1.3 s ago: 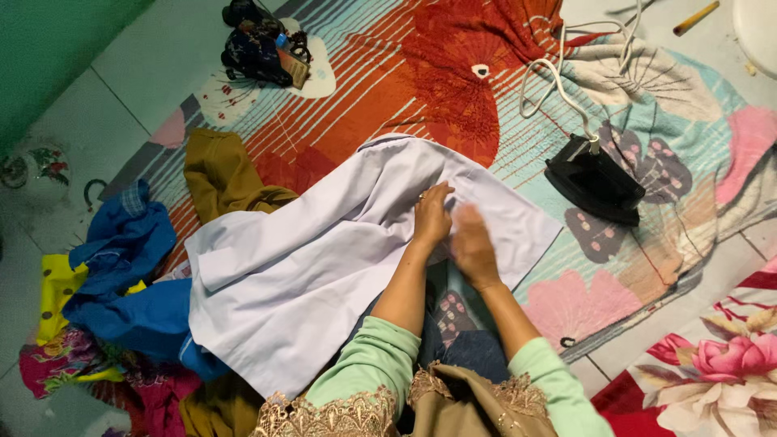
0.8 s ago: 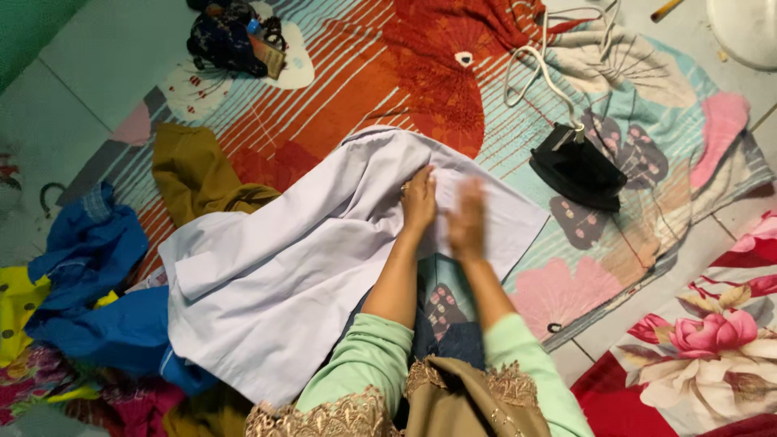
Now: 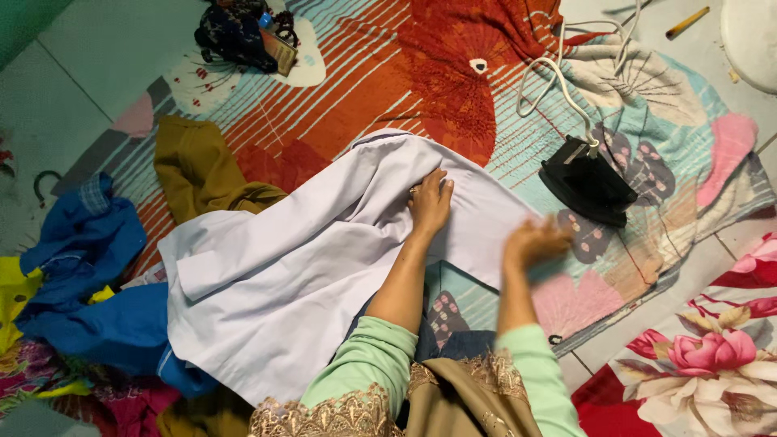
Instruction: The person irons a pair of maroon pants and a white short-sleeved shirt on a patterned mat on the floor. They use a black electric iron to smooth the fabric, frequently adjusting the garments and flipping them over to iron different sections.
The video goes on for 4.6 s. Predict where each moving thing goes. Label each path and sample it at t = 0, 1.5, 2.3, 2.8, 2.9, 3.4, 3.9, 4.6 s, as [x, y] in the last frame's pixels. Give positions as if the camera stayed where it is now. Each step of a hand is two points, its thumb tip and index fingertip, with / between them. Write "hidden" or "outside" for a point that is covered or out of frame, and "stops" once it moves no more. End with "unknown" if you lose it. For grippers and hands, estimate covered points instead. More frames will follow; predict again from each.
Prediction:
white short-sleeved shirt: [334, 249] [353, 250] [341, 248] [341, 248] [345, 251] [349, 258] stops
black electric iron: [588, 182] [485, 226] [558, 225] [561, 236] [561, 235] [500, 193] [484, 183] [608, 179]
left hand: [450, 185]/[444, 174] [443, 190]/[444, 181] [457, 204]/[456, 193] [456, 201]/[456, 190] [454, 197]/[453, 184] [446, 188]/[443, 175] [438, 183]/[432, 173] [479, 195]/[491, 171]
right hand: [523, 215]/[551, 207] [481, 218]/[506, 210] [562, 210]/[591, 212] [570, 227]/[596, 229] [567, 225]/[594, 228] [505, 181]/[531, 173] [482, 177]/[509, 162] [594, 191]/[634, 175]

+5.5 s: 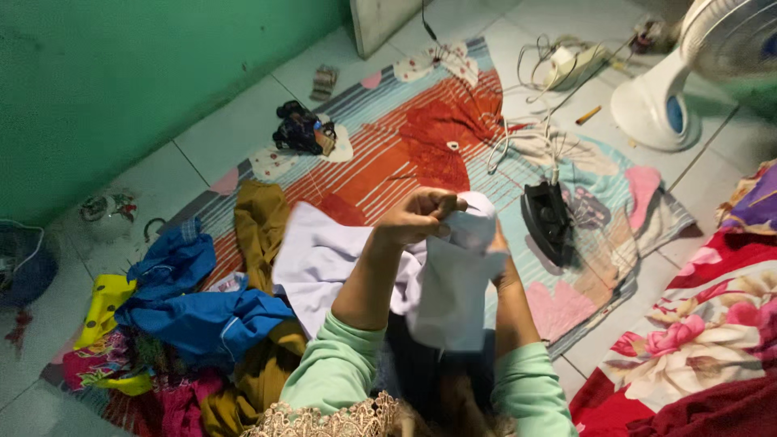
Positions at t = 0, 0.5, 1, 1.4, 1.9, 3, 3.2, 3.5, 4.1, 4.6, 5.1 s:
white short-sleeved shirt: [395, 267] [478, 197] [534, 184] [531, 197] [463, 308] [446, 280] [443, 284] [443, 287] [436, 278] [434, 277] [435, 270]
black electric iron: [548, 221] [548, 221] [548, 221] [548, 221] [548, 221] [525, 141] [529, 128] [482, 200] [457, 199] [447, 197] [446, 185]
left hand: [442, 226]/[429, 217] [456, 106]/[459, 78] [404, 18]/[410, 7] [323, 45]/[317, 30] [401, 185]/[398, 181] [452, 237]/[460, 224] [455, 253]/[468, 235] [455, 245]/[462, 238] [458, 232]/[469, 222] [460, 234]/[468, 229] [459, 213]/[456, 209]
right hand: [471, 232]/[469, 210] [631, 182]/[626, 174] outside [763, 139]/[760, 147] [597, 262]/[604, 260] [555, 201]/[567, 193] [564, 196]/[579, 195] [506, 256]/[520, 263] [493, 258]/[506, 261] [486, 263]/[500, 266] [488, 244]/[499, 249]

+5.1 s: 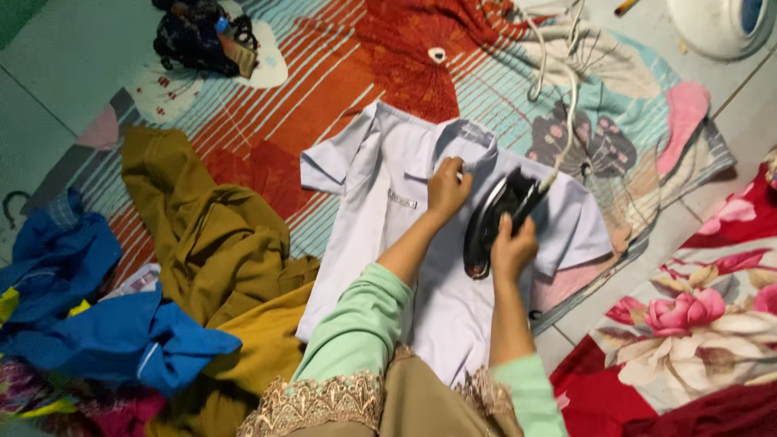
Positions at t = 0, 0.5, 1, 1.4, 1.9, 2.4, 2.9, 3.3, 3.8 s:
black electric iron: [500, 221] [492, 188] [525, 181] [542, 189] [494, 195] [500, 203] [488, 191] [481, 198] [478, 198]
left hand: [469, 175]/[464, 170] [464, 185]/[463, 183] [450, 194]/[458, 181] [439, 191]/[444, 172] [432, 188]/[438, 166] [459, 208]/[465, 197] [425, 183]/[431, 160] [436, 180]/[435, 153] [374, 143]/[359, 115]
right hand: [505, 216]/[517, 220] [490, 188]/[503, 195] [528, 182]/[541, 185] [555, 187]/[559, 191] [506, 196]/[512, 197] [508, 207]/[518, 203] [497, 199]/[508, 195] [488, 203]/[498, 202] [489, 200]/[498, 193]

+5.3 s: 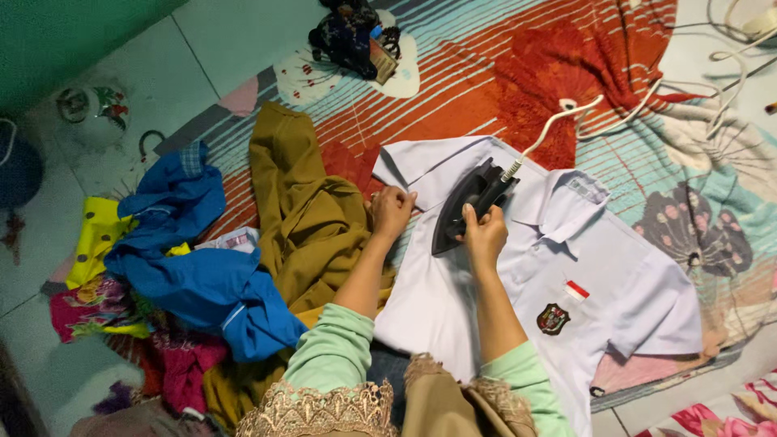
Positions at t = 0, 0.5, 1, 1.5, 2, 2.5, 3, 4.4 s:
white short-sleeved shirt: [510, 279] [519, 278] [516, 276] [519, 276] [524, 277] [530, 290] [529, 283] [557, 235]
black electric iron: [471, 204] [460, 200] [502, 226] [506, 220] [481, 200] [574, 272] [605, 245] [744, 232]
left hand: [416, 194]/[404, 197] [407, 188]/[405, 194] [436, 213]/[409, 196] [432, 210]/[413, 196] [416, 202]/[412, 198] [525, 234]/[533, 211] [516, 246]/[523, 217] [518, 79]/[524, 65]
right hand: [471, 201]/[479, 204] [457, 199]/[466, 204] [505, 229]/[523, 220] [506, 222]/[519, 221] [481, 198]/[496, 198] [591, 279]/[594, 284] [626, 251]/[633, 257] [713, 197]/[721, 189]

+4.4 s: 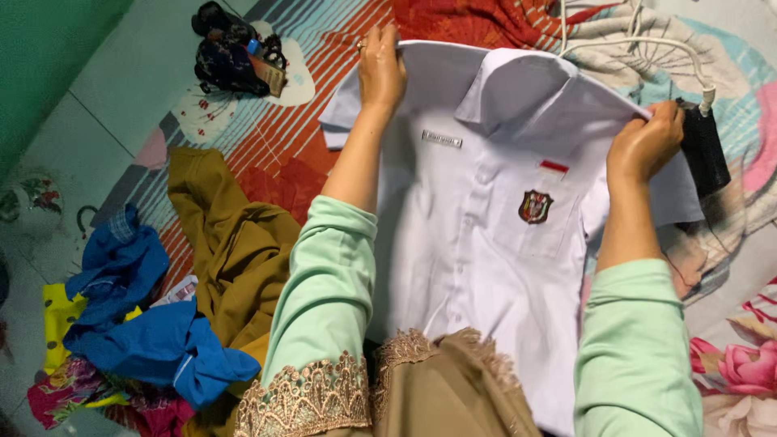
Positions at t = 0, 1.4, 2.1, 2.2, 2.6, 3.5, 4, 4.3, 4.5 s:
white short-sleeved shirt: [486, 206] [507, 203] [478, 195] [475, 198] [488, 200] [490, 196] [487, 200] stops
black electric iron: [702, 148] [702, 148] [713, 139] [733, 136] [549, 213] [536, 184] [574, 216] [590, 211] [583, 223]
left hand: [397, 55]/[395, 39] [394, 227]/[383, 199] [470, 248]/[468, 226] [470, 247]/[466, 228] [466, 243]/[469, 227] [463, 250]/[468, 231] stops
right hand: [641, 125]/[647, 114] [627, 247]/[669, 242] [718, 153]/[748, 139] [722, 151]/[757, 137] [556, 211]/[573, 205] [535, 189]/[547, 165] [575, 218]/[602, 209] [592, 217]/[610, 208] [585, 228]/[605, 224]

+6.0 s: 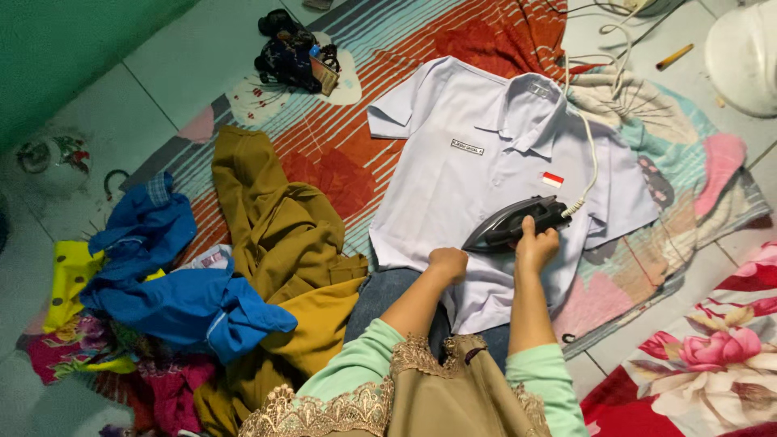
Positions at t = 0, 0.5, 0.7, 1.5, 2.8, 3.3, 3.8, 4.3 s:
white short-sleeved shirt: [498, 200] [504, 206] [499, 205] [490, 199] [480, 193] [486, 188] [486, 194] [481, 190]
black electric iron: [516, 226] [528, 227] [535, 226] [523, 212] [463, 175] [440, 203] [415, 204] [396, 189]
left hand: [452, 275]/[457, 268] [451, 266]/[450, 260] [451, 259]/[453, 254] [460, 251]/[463, 245] [404, 235]/[398, 201] [395, 236]/[386, 207] [373, 233]/[369, 219] [360, 228]/[359, 220]
right hand: [528, 214]/[536, 225] [544, 215]/[553, 226] [544, 221]/[555, 224] [538, 209]/[551, 196] [469, 168]/[479, 178] [446, 197]/[458, 195] [419, 194]/[431, 190] [399, 180]/[412, 183]

